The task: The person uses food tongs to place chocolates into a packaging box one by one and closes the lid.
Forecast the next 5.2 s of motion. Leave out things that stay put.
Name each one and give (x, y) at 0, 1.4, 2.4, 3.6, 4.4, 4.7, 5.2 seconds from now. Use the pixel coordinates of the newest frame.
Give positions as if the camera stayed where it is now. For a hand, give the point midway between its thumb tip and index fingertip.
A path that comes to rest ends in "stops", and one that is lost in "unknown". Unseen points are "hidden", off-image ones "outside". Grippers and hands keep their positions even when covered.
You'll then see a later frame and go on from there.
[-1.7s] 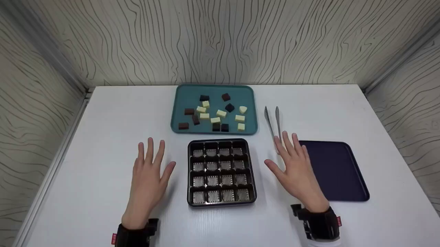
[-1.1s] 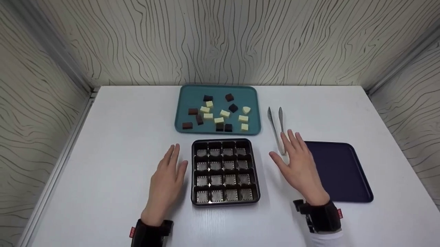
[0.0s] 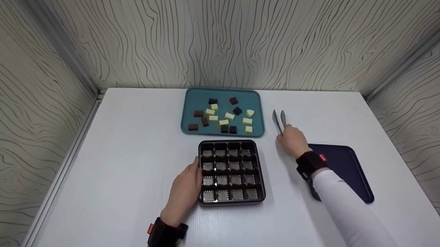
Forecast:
metal food tongs: (282, 128) (257, 130) (257, 125) (214, 141) (208, 146) (209, 143) (249, 117)
square white chocolate: (249, 129) (249, 129) (247, 127) (208, 147) hidden hidden (207, 153)
right hand: (289, 141) (267, 144) (268, 137) (227, 148) (220, 149) (224, 147) (261, 130)

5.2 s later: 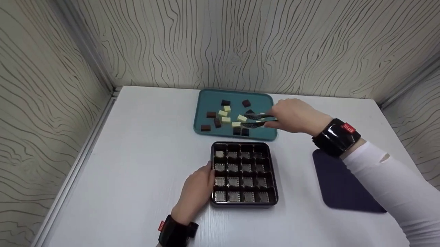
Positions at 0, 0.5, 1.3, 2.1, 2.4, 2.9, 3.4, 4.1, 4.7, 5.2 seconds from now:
metal food tongs: (265, 120) (279, 117) (273, 120) (267, 122) (258, 135) (243, 142) (236, 146) (233, 148) (257, 138) (284, 126)
rectangular white chocolate: (260, 123) (260, 123) (260, 124) (251, 127) (241, 142) (233, 149) (231, 151) (232, 153) stops
right hand: (277, 133) (290, 128) (284, 129) (282, 133) (273, 144) (259, 150) (251, 149) (247, 150) (272, 147) (295, 138)

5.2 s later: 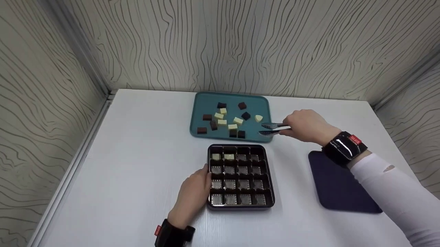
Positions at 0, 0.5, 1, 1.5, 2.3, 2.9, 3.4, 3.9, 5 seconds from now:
metal food tongs: (280, 128) (277, 116) (271, 117) (268, 118) (271, 114) (265, 136) (256, 145) (248, 148) (250, 147)
heart-shaped white chocolate: (258, 118) (258, 118) (258, 118) (258, 118) (258, 115) (248, 143) (243, 153) (241, 155) (242, 158)
right hand: (291, 140) (287, 129) (280, 126) (276, 125) (281, 123) (279, 146) (270, 152) (262, 155) (266, 154)

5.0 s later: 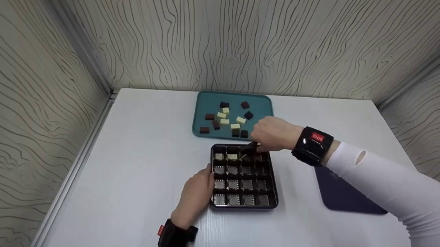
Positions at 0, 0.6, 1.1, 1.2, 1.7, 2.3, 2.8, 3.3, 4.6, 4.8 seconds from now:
metal food tongs: (254, 146) (272, 127) (262, 119) (260, 118) (255, 118) (255, 119) (254, 119) (268, 123) (269, 148) (267, 148)
rectangular white chocolate: (241, 119) (241, 119) (241, 119) (241, 119) (241, 119) (241, 120) (240, 120) (251, 125) (259, 154) (259, 154)
right hand: (269, 153) (283, 139) (273, 129) (272, 129) (265, 127) (265, 127) (265, 126) (281, 134) (284, 157) (282, 157)

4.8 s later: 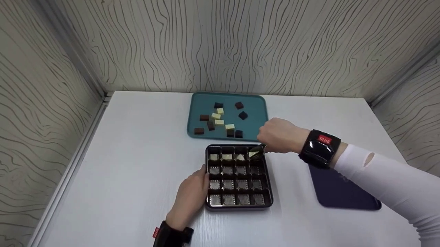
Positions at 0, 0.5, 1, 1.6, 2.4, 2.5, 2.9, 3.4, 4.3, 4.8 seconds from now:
metal food tongs: (261, 148) (255, 151) (258, 149) (265, 127) (253, 128) (252, 128) (252, 128) (250, 132) (229, 155) (219, 160)
square dark chocolate: (239, 134) (239, 134) (239, 134) (239, 134) (239, 134) (239, 134) (239, 133) (235, 137) (216, 164) (214, 167)
right hand: (275, 156) (270, 156) (274, 155) (278, 138) (265, 137) (265, 137) (265, 136) (265, 143) (244, 165) (233, 166)

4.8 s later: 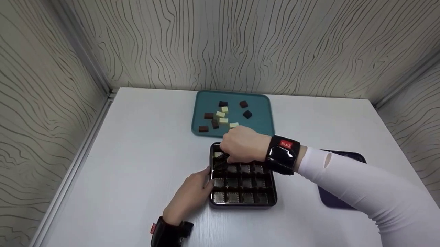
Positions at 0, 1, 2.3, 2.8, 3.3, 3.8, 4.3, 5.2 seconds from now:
metal food tongs: (224, 158) (220, 160) (251, 127) (248, 127) (248, 125) (254, 132) (249, 154) (243, 160)
square dark brown chocolate: (235, 132) (235, 132) (235, 132) (234, 132) (233, 130) (236, 138) (234, 160) (236, 167)
right hand: (238, 164) (235, 162) (263, 136) (260, 135) (261, 134) (269, 144) (266, 165) (259, 168)

